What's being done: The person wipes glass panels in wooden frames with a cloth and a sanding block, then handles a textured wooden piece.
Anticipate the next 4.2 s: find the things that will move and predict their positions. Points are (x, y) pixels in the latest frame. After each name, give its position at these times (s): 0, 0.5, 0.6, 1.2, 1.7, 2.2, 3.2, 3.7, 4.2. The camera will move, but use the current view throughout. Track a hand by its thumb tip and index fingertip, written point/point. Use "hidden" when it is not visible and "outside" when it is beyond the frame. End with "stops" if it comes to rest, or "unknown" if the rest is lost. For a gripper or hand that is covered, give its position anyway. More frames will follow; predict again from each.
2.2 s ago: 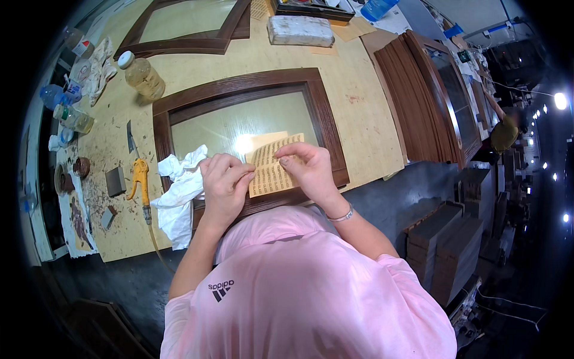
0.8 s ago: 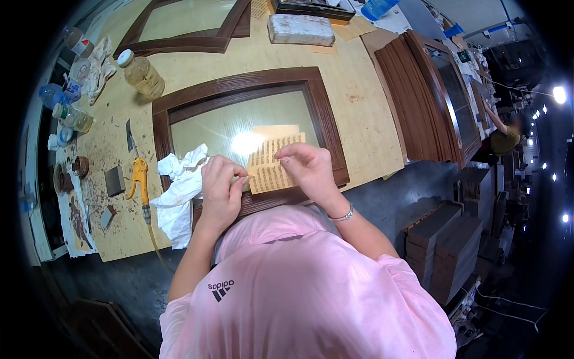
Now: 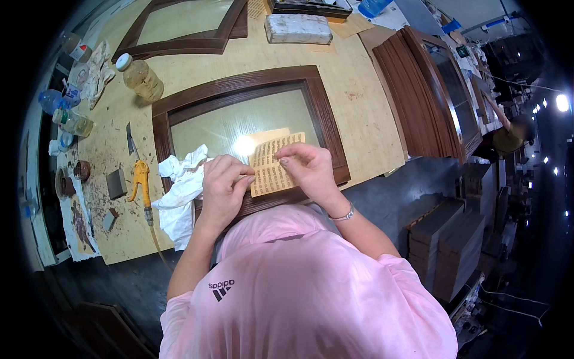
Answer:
yellow sticker sheet: (274, 165) (283, 158) (281, 158) (281, 155) (283, 153) (354, 67) (359, 55) stops
white wiping cloth: (181, 193) (181, 193) (181, 193) (181, 193) (181, 193) (181, 193) (215, 210) (216, 234) (313, 197)
wood-framed glass door: (247, 142) (247, 142) (247, 142) (247, 142) (247, 142) (247, 142) (248, 142) (263, 132) (381, 119)
left hand: (249, 179)/(247, 173) (171, 150)/(165, 146) (168, 144)/(162, 140) (173, 133)/(168, 123) (171, 135)/(169, 114) (175, 143)/(172, 118) (214, 217)/(207, 201) (209, 229)/(218, 219) (277, 176)/(279, 164)
right hand: (282, 160)/(277, 156) (294, 155)/(291, 151) (293, 156)/(288, 152) (294, 155)/(289, 151) (296, 151)/(291, 149) (360, 77)/(354, 67) (322, 134)/(329, 130) (333, 121)/(341, 118) (433, 175)/(438, 167)

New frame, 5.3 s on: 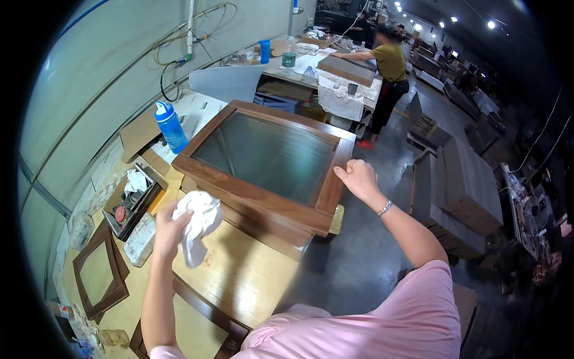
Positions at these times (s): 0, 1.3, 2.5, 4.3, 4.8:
white wiping cloth: (199, 222) (143, 342) (208, 347) (218, 344) (218, 344)
wood-framed glass door: (266, 159) (244, 169) stops
wood-framed glass door: (191, 330) (197, 334) (197, 333) (207, 330) (208, 331)
left hand: (191, 213)/(191, 204) (141, 347)/(137, 343) outside/(186, 355) outside/(147, 358) outside
right hand: (337, 169)/(353, 178) (220, 313)/(227, 300) (223, 310)/(229, 300) (228, 308)/(234, 296) (228, 308)/(235, 296)

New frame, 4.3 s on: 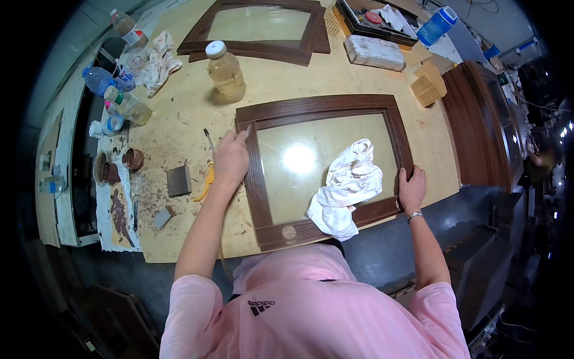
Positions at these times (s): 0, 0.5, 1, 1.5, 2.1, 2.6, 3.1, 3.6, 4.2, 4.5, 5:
white wiping cloth: (346, 187) (346, 187) (346, 187) (332, 187) (322, 209) (401, 241) (399, 237) (404, 225) (384, 209) stops
thin metal scraper blade: (247, 133) (244, 135) (272, 196) (260, 218) (285, 191) (411, 198) (405, 198) (405, 157) (411, 161) (388, 104) (349, 97)
left hand: (241, 142)/(243, 133) (240, 143)/(242, 134) (258, 206)/(266, 199) (260, 230)/(265, 226) (279, 199)/(281, 193) (393, 206)/(402, 200) (390, 210)/(398, 204) (393, 169)/(398, 165) (394, 146)/(399, 146) (379, 105)/(382, 104) (341, 105)/(337, 101)
right hand: (403, 170)/(414, 167) (403, 170)/(413, 167) (403, 169)/(414, 167) (336, 194)/(342, 170) (338, 234)/(328, 215) (417, 246)/(419, 237) (417, 242)/(420, 233) (424, 230)/(426, 220) (401, 224)/(403, 212) stops

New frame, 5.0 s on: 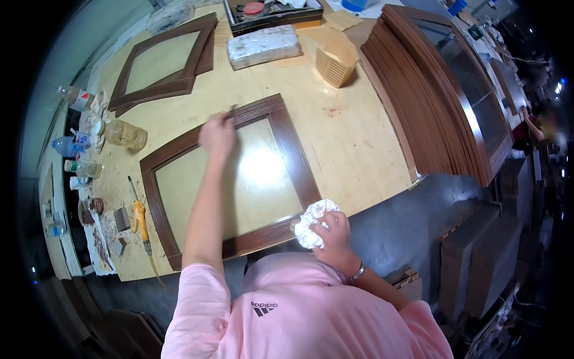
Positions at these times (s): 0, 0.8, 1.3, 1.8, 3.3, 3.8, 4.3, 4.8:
white wiping cloth: (314, 223) (321, 221) (315, 215) (308, 186) (329, 163) (329, 157) (163, 178) hidden
thin metal scraper blade: (231, 110) (114, 191) (112, 200) (112, 200) (112, 200) (112, 200) hidden hidden
yellow air blow gun: (140, 218) (140, 218) (142, 213) (158, 252) (185, 265) (135, 202) hidden hidden
left hand: (227, 121)/(225, 117) (122, 196)/(119, 196) (155, 226)/(140, 214) (162, 254)/(152, 239) (191, 270)/(186, 253) (140, 207)/(129, 196) (158, 192)/(155, 178) (267, 236)/(269, 230)
right hand: (318, 243)/(312, 229) (322, 234)/(318, 224) (325, 221)/(326, 209) (312, 180)/(316, 167) (324, 172)/(327, 157) (321, 171)/(324, 155) (193, 192)/(187, 162) (355, 240)/(356, 239)

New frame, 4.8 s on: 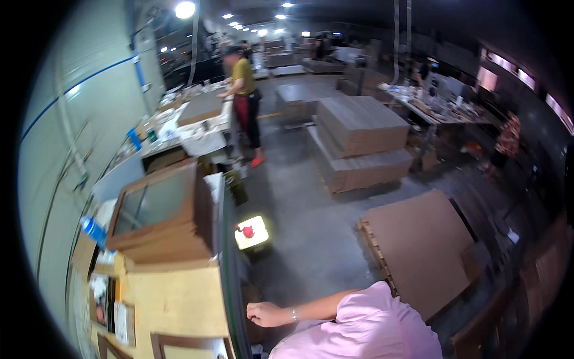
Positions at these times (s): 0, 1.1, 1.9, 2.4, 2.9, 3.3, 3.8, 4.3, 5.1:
yellow sticker sheet: (165, 239) (165, 239) (165, 239) (165, 239) (165, 239) (165, 239) (165, 239) (165, 239) (192, 215)
left hand: outside (273, 209)/(275, 209) (261, 168)/(261, 169) (234, 169)/(234, 171) (217, 172)/(217, 174) (204, 189)/(205, 189) (181, 219)/(182, 220) (178, 238)/(178, 240) (205, 210)/(206, 212)
right hand: (254, 318)/(254, 318) (349, 225)/(350, 227) (311, 159)/(311, 159) (249, 153)/(250, 155) (218, 148)/(218, 150) (226, 144)/(227, 146) (232, 137)/(235, 139) (205, 128)/(207, 129) (191, 109)/(191, 107)

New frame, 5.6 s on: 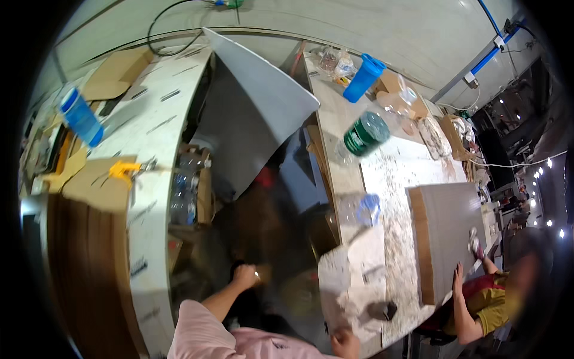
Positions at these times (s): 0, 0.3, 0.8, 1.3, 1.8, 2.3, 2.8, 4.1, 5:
yellow sticker sheet: (260, 275) (265, 309) outside outside outside hidden hidden (68, 238) (48, 239)
left hand: (253, 275)/(253, 274) (258, 312)/(258, 304) outside outside outside unknown
right hand: (333, 334)/(337, 330) (331, 330)/(334, 326) (331, 319)/(336, 317) outside outside unknown

